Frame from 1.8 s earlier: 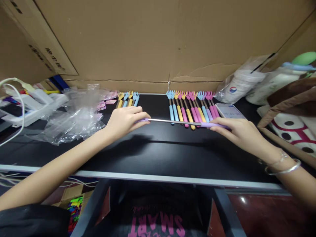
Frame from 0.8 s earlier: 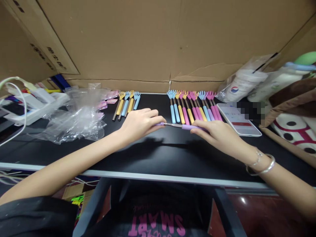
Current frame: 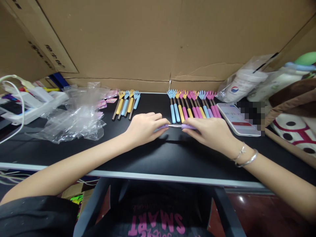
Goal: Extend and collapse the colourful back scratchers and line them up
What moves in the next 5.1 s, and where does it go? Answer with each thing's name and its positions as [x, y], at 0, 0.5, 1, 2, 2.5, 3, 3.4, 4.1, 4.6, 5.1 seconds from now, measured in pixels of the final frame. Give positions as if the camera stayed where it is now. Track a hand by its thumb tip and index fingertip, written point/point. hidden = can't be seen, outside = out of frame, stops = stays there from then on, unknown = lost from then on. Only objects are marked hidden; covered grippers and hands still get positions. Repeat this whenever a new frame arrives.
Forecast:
purple telescopic back scratcher: [181, 126] [175, 128] [176, 128] [188, 115] [182, 111] [183, 112] [184, 113] [183, 130] [179, 125] [185, 113]
left hand: [167, 127]/[165, 125] [168, 129]/[164, 126] [169, 129]/[161, 127] [131, 115]/[128, 115] [101, 111]/[96, 110] [100, 109]/[97, 107] [121, 110]/[120, 107] [173, 130]/[164, 129] [171, 127]/[163, 125] [135, 111]/[132, 111]
right hand: [184, 130]/[187, 126] [177, 129]/[179, 127] [180, 130]/[183, 128] [233, 121]/[233, 116] [259, 116]/[258, 112] [253, 119]/[256, 115] [236, 120]/[235, 116] [188, 132]/[186, 128] [182, 128]/[185, 126] [220, 118]/[219, 114]

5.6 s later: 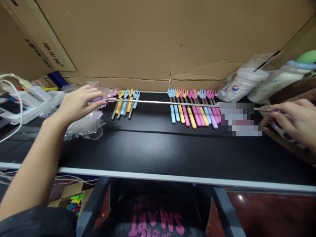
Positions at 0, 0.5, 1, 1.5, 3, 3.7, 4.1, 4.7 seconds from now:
purple telescopic back scratcher: [190, 104] [189, 109] [188, 110] [185, 112] [184, 126] [181, 130] [182, 125] [186, 111]
left hand: [107, 102]/[103, 101] [107, 110]/[106, 106] [105, 109]/[105, 105] [128, 110]/[129, 109] [168, 127]/[167, 124] [168, 131]/[167, 129] [167, 126]/[165, 123] [127, 109]/[126, 106]
right hand: [272, 114]/[269, 109] [264, 115]/[262, 111] [254, 118]/[256, 114] [231, 119]/[228, 115] [188, 129]/[186, 123] [185, 133]/[180, 128] [186, 128]/[184, 122] [233, 119]/[230, 114]

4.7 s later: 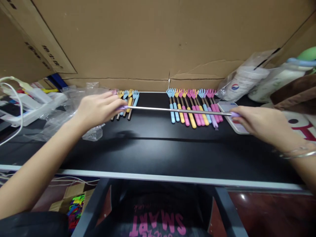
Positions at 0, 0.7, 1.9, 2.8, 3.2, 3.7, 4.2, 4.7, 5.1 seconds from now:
purple telescopic back scratcher: [186, 111] [185, 108] [182, 101] [181, 108] [180, 109] [169, 108] [171, 109] [174, 108] [178, 109]
left hand: [126, 110]/[125, 106] [96, 106]/[96, 103] [79, 97]/[73, 88] [78, 98]/[70, 96] [80, 101]/[71, 96] [75, 100]/[66, 94] [77, 99]/[69, 94] [96, 101]/[88, 89] [105, 103]/[97, 94]
right hand: [233, 118]/[231, 113] [265, 118]/[261, 113] [286, 102]/[294, 98] [287, 108]/[294, 105] [292, 107]/[297, 106] [287, 109]/[291, 107] unknown

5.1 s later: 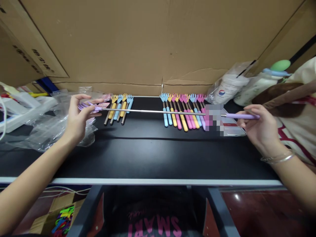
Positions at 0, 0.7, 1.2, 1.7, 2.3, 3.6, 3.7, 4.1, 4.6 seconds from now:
purple telescopic back scratcher: [169, 113] [166, 112] [172, 112] [167, 111] [172, 120] [175, 121] [176, 118] [178, 113] [174, 120]
left hand: [98, 107]/[90, 99] [95, 107]/[87, 99] [103, 109]/[96, 101] [102, 111]/[92, 99] [120, 122]/[119, 115] [140, 121]/[143, 116] [142, 119]/[144, 115] [142, 116]/[142, 112] [140, 122]/[142, 118]
right hand: [249, 111]/[247, 109] [244, 113]/[246, 109] [246, 113]/[250, 109] [237, 114]/[241, 108] [227, 119]/[225, 120] [209, 125]/[205, 127] [211, 121]/[208, 124] [210, 117]/[208, 113] [204, 123]/[203, 119]

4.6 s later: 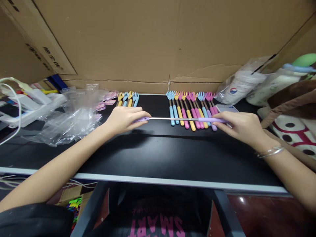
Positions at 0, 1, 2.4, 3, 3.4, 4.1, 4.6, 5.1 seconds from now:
purple telescopic back scratcher: [182, 119] [180, 126] [177, 125] [173, 124] [173, 126] [174, 126] [172, 132] [171, 133]
left hand: [147, 121]/[148, 117] [153, 124]/[156, 121] [158, 125]/[157, 122] [153, 124]/[153, 121] [157, 126]/[158, 124] [157, 126]/[157, 123] [157, 132]/[156, 129] [156, 133]/[156, 131]
right hand: [214, 123]/[213, 119] [205, 129]/[203, 133] [207, 123]/[203, 125] [207, 126]/[208, 127] [203, 130]/[206, 132] [203, 128]/[202, 128] [198, 139]/[198, 136] [198, 140]/[198, 136]

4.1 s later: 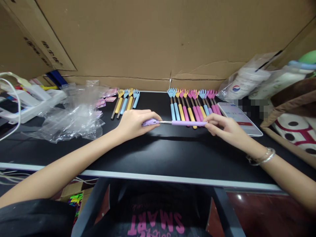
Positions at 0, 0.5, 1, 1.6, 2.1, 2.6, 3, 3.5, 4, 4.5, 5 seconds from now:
purple telescopic back scratcher: [175, 123] [173, 130] [172, 131] [172, 132] [171, 133] [166, 134] [163, 129] [164, 112] [165, 105] stops
left hand: [159, 123]/[158, 120] [158, 129]/[157, 127] [157, 130]/[157, 128] [155, 129]/[157, 128] [156, 125]/[159, 124] [156, 123]/[160, 120] [155, 123]/[160, 117] [153, 123]/[158, 119] stops
right hand: [204, 126]/[204, 126] [200, 137]/[199, 134] [199, 138]/[199, 134] [199, 139]/[197, 135] [197, 148]/[193, 141] [184, 156]/[175, 147] [173, 150]/[166, 141] [167, 128]/[165, 122] [166, 118]/[166, 114] [166, 116]/[167, 113] [167, 117]/[167, 111]

